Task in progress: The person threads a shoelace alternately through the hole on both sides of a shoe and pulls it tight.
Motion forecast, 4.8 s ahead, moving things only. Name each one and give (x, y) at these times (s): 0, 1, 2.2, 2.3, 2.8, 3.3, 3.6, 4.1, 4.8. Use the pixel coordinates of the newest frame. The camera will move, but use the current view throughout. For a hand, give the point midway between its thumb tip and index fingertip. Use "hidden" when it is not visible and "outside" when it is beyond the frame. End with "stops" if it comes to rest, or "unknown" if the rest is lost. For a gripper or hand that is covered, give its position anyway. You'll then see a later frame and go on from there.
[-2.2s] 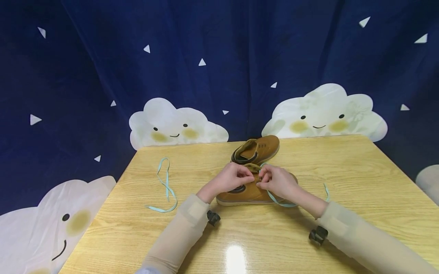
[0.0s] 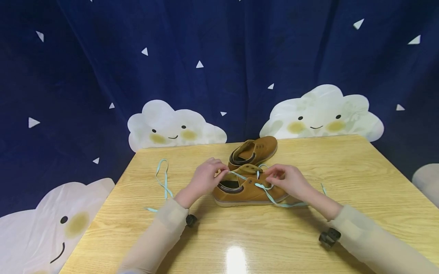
light blue shoelace: (263, 187) (257, 176) (259, 179) (259, 179) (259, 179) (259, 179) (259, 179) (264, 187) (265, 183)
left hand: (230, 171) (198, 180) (198, 186) (202, 183) (237, 169) (248, 168) stops
right hand: (268, 177) (266, 186) (266, 186) (266, 186) (266, 186) (266, 186) (269, 186) (270, 192) (280, 185)

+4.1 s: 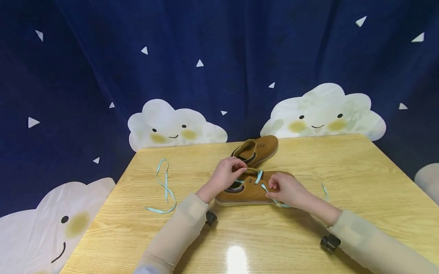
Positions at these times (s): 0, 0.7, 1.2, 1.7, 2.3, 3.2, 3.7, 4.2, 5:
light blue shoelace: (264, 187) (266, 183) (275, 181) (286, 174) (288, 171) (279, 183) (278, 184) (274, 190) (271, 188)
right hand: (271, 192) (281, 185) (315, 179) (335, 153) (349, 143) (328, 140) (310, 141) (294, 147) (269, 157)

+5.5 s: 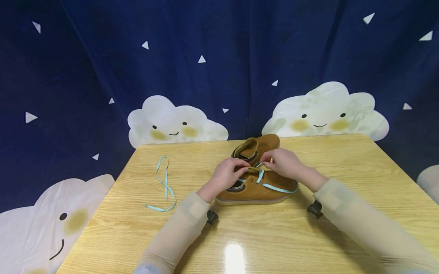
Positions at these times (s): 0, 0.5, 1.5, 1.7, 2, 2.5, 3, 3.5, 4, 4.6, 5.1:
light blue shoelace: (272, 188) (272, 188) (270, 187) (270, 187) (271, 187) (270, 187) (270, 188) (267, 186) (261, 176) (247, 171) (239, 171)
left hand: (251, 168) (251, 168) (248, 167) (248, 167) (248, 168) (253, 173) (252, 173) (248, 173) (239, 177) (221, 183) (197, 181)
right hand: (264, 165) (260, 167) (256, 170) stops

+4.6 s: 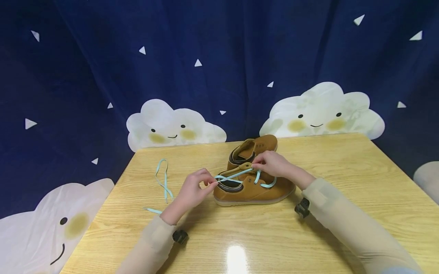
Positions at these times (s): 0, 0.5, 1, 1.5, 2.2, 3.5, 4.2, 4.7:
light blue shoelace: (244, 172) (236, 171) (234, 173) (237, 169) (240, 172) (239, 178) (241, 177) (246, 175)
left hand: (219, 184) (195, 183) (176, 188) (182, 166) (203, 152) (224, 159) (238, 171) (244, 175)
right hand: (254, 167) (253, 167) (254, 168) (254, 168) (254, 168) (257, 178) stops

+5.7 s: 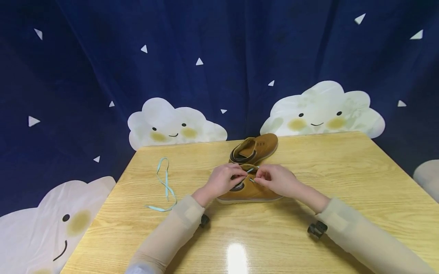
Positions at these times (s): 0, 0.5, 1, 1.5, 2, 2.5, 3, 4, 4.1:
light blue shoelace: (252, 180) (251, 175) (259, 177) (260, 182) stops
left hand: (248, 177) (248, 177) (247, 176) (249, 181) (249, 181) (248, 181) (248, 181) (239, 181) (239, 181)
right hand: (258, 181) (256, 183) (267, 186) (285, 192) (305, 197) (318, 197) (310, 196) (266, 167) (261, 167)

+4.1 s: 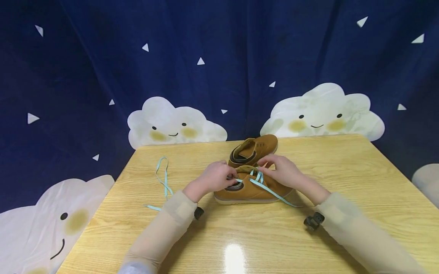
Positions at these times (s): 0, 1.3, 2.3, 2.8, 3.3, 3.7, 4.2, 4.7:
left hand: (239, 181) (208, 172) (228, 159) (240, 167) (240, 175) (241, 175) (247, 171) (248, 171)

